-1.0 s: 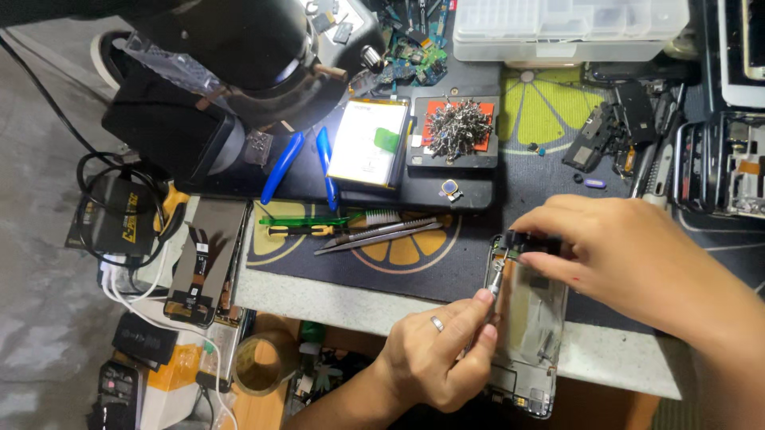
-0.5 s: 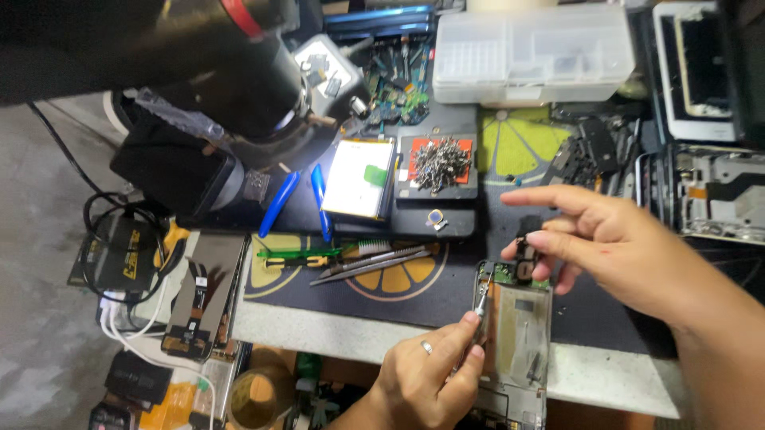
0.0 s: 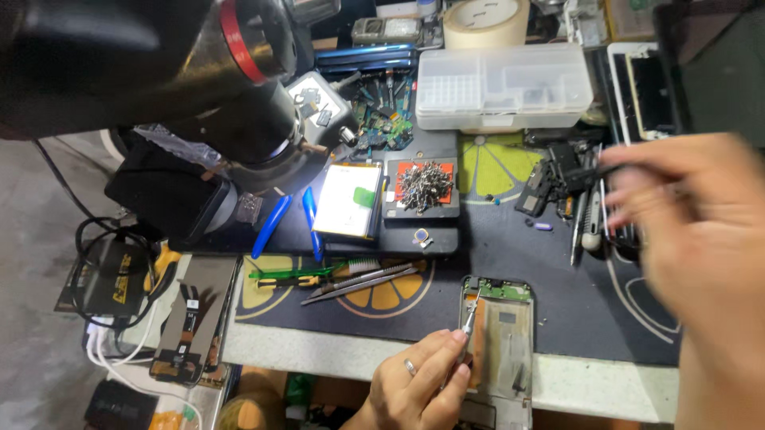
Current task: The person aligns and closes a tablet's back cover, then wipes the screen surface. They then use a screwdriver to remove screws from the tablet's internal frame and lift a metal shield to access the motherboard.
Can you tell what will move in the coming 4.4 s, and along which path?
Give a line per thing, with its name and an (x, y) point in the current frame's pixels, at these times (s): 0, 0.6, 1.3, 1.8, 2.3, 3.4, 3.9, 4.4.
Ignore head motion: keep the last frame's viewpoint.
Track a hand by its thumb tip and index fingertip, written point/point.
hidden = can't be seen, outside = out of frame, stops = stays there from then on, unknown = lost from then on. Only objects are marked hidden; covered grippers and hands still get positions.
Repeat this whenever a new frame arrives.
opened smartphone frame with green circuit board: (497, 354) (497, 354) (492, 357) (493, 354) (493, 332) (526, 343) stops
silver precision screwdriver with red cap: (465, 331) (467, 330) (451, 323) (451, 329) (443, 327) (414, 348) (407, 342) (409, 336)
small black plastic phone speaker cover: (591, 176) (559, 190) stops
left hand: (471, 358)/(457, 363) (468, 363)/(460, 365) (447, 351)/(443, 350) (455, 348)/(443, 347) (447, 350)/(437, 351) (420, 358)/(398, 361) (413, 345)/(397, 348) (413, 336)/(396, 337)
right hand: (614, 180)/(610, 165) (590, 179)/(600, 144) (509, 305)/(509, 275) (502, 302)/(502, 275) (505, 276)/(477, 262) (509, 311)/(475, 300) (500, 328)/(470, 316) (490, 331)/(469, 321)

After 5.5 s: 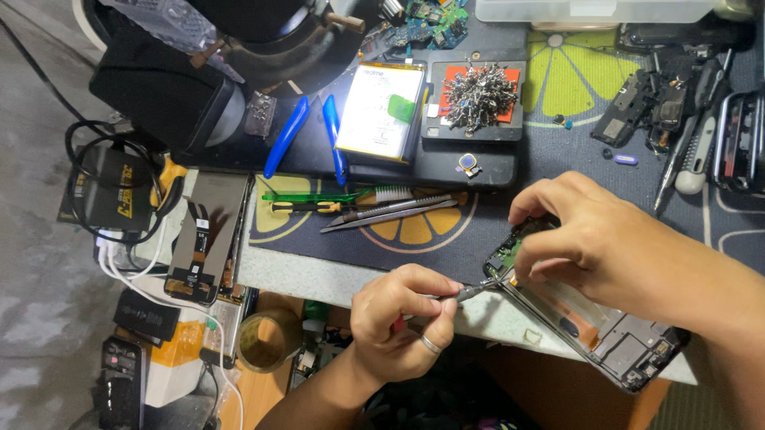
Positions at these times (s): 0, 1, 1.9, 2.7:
silver precision screwdriver with red cap: (452, 299) (461, 294) (435, 293) (448, 303)
left hand: (454, 303)/(433, 306) (462, 309)/(441, 314) (423, 310)/(413, 315) (434, 317)/(422, 324)
right hand: (540, 284)/(524, 275) (533, 300)/(522, 280) (529, 298)/(521, 279) (515, 291)/(512, 266)

